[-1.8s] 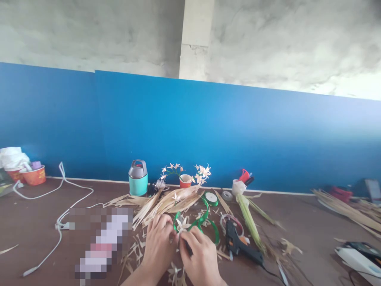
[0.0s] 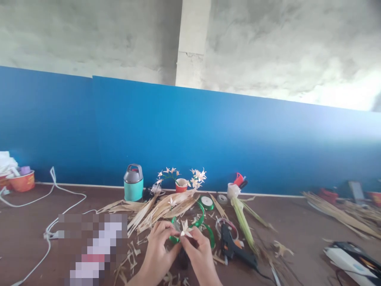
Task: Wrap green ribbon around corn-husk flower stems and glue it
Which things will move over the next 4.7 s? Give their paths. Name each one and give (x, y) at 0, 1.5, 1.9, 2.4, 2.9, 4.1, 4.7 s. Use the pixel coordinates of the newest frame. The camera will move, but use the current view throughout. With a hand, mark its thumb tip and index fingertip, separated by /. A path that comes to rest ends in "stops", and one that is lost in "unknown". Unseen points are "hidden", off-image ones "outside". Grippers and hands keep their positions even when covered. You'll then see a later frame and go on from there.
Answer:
corn-husk flower: (185, 230) (184, 231) (185, 221) (189, 196) hidden hidden hidden
corn-husk flower: (172, 203) (172, 203) (172, 203) (172, 203) (172, 203) (178, 206) (188, 201)
left hand: (179, 241)/(179, 240) (177, 241)/(179, 248) (176, 242)/(180, 245) (165, 235)/(169, 235) (166, 230)/(170, 235) (168, 214)/(169, 207) (180, 207)/(181, 208)
right hand: (181, 236)/(182, 242) (179, 237)/(182, 246) (181, 226)/(184, 234) (183, 207)/(181, 208) (177, 202)/(174, 204) (185, 204)/(180, 206) (193, 200)/(192, 203)

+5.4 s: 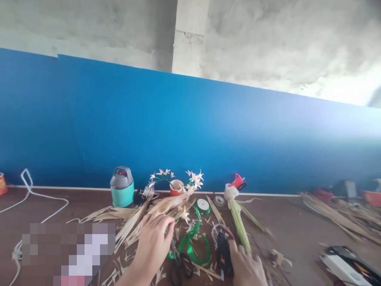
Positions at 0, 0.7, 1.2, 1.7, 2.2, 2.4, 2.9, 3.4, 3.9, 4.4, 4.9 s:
black hot glue gun: (224, 253) (205, 246) (199, 246) (199, 246) (199, 247) (199, 247) (204, 246) (219, 246) (228, 255) stops
left hand: (171, 222)/(174, 227) (170, 223)/(176, 227) (174, 228)/(180, 232) (174, 229)/(181, 233) (174, 229)/(180, 233) (174, 228)/(180, 233) (172, 225)/(177, 229) (173, 226)/(178, 229) (172, 225)/(176, 229) (183, 227)/(184, 234) (189, 233)/(186, 230)
right hand: (242, 271)/(228, 247) (194, 246)/(195, 251) (191, 246)/(192, 250) (192, 247)/(193, 253) (191, 249)/(192, 253) (191, 249)/(191, 251) (207, 255)/(203, 249) (211, 244)/(209, 243) (179, 219)/(178, 218) (182, 225)/(183, 221) (185, 221)/(187, 221)

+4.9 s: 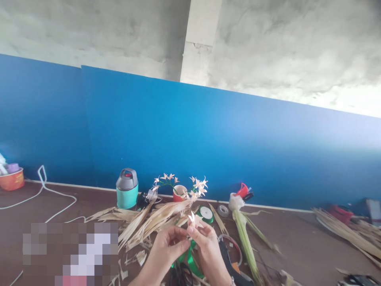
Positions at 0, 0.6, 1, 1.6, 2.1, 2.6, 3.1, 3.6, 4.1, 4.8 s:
corn-husk flower: (193, 219) (186, 219) (190, 222) (189, 223) (183, 224) (186, 225) (188, 224) (182, 220) (204, 212) hidden
left hand: (191, 241)/(188, 238) (187, 234)/(182, 244) (190, 239)/(186, 244) (187, 236)/(183, 244) (186, 235)/(183, 242) (187, 236)/(184, 243) (184, 235)/(182, 242) (177, 232)/(177, 239) (165, 228)/(168, 228) (162, 217)/(165, 217)
right hand: (188, 228)/(189, 228) (182, 235)/(184, 229) (183, 232)/(190, 238) (183, 229)/(186, 238) (182, 230)/(184, 237) (180, 231)/(181, 237) (180, 230)/(181, 234) (177, 232)/(177, 237) (199, 219)/(198, 222) (183, 220)/(178, 223)

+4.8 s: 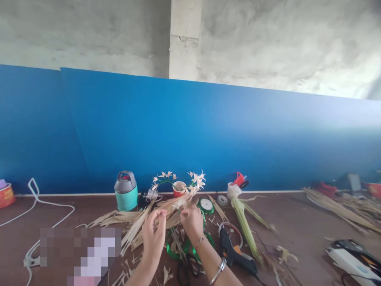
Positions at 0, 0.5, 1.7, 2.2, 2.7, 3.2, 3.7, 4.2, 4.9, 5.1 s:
black-handled scissors: (184, 260) (184, 260) (184, 257) (185, 244) (189, 235) (184, 244) (185, 248) (186, 248) stops
green satin ribbon: (187, 245) (187, 245) (187, 245) (198, 233) (173, 238) (178, 236) (179, 236) (200, 226) stops
corn-husk flower: hidden hidden hidden (176, 242) (176, 242) (176, 242) (176, 242) (181, 254) (185, 226) (190, 229)
left hand: (165, 213)/(167, 213) (148, 194)/(150, 193) (165, 254)/(175, 248) (166, 251)/(169, 255) (155, 242)/(159, 236) (164, 256)/(163, 259) (167, 249)/(164, 257) (177, 225)/(172, 213) (182, 227)/(181, 233) (186, 229)/(183, 236)
right hand: (185, 214)/(180, 217) (190, 228)/(185, 227) (185, 269)/(183, 255) (193, 255)/(186, 242) (196, 246)/(190, 234) (195, 252)/(186, 242) (190, 251)/(185, 251) (179, 244)/(184, 254) (186, 229)/(184, 227) (186, 231)/(185, 230)

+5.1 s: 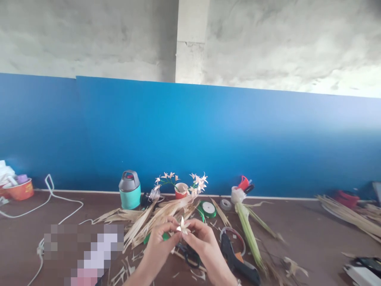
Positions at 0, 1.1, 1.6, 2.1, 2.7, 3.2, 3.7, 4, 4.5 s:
black hot glue gun: (235, 261) (230, 253) (228, 227) (216, 232) (196, 241) stops
corn-husk flower: (183, 227) (179, 221) (176, 219) (174, 218) (178, 217) stops
right hand: (184, 232)/(183, 231) (250, 267)/(236, 248) (233, 236)/(229, 221) unknown

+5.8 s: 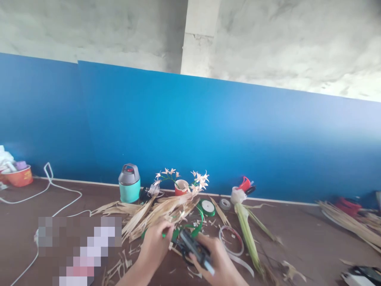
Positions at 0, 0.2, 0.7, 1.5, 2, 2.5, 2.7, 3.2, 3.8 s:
black hot glue gun: (195, 249) (213, 242) (233, 247) stops
green satin ribbon: (198, 229) (198, 229) (198, 229) (174, 220) (180, 230) (182, 225) stops
corn-husk flower: (183, 215) (159, 199) (155, 195) (164, 198) (172, 203) (180, 208) (181, 209) (183, 210) (184, 211)
left hand: (172, 225)/(174, 232) (163, 211)/(164, 213) (159, 209)/(160, 210) (169, 213)/(171, 215) (176, 219)/(174, 221) (179, 222)/(178, 228) (181, 225)/(179, 231) (182, 226)/(179, 234) (182, 226)/(180, 235)
right hand: (197, 251)/(197, 246) (223, 257)/(217, 246) (203, 238)/(198, 246) (183, 228)/(182, 230) (188, 233)/(181, 225) (186, 221)/(189, 224) stops

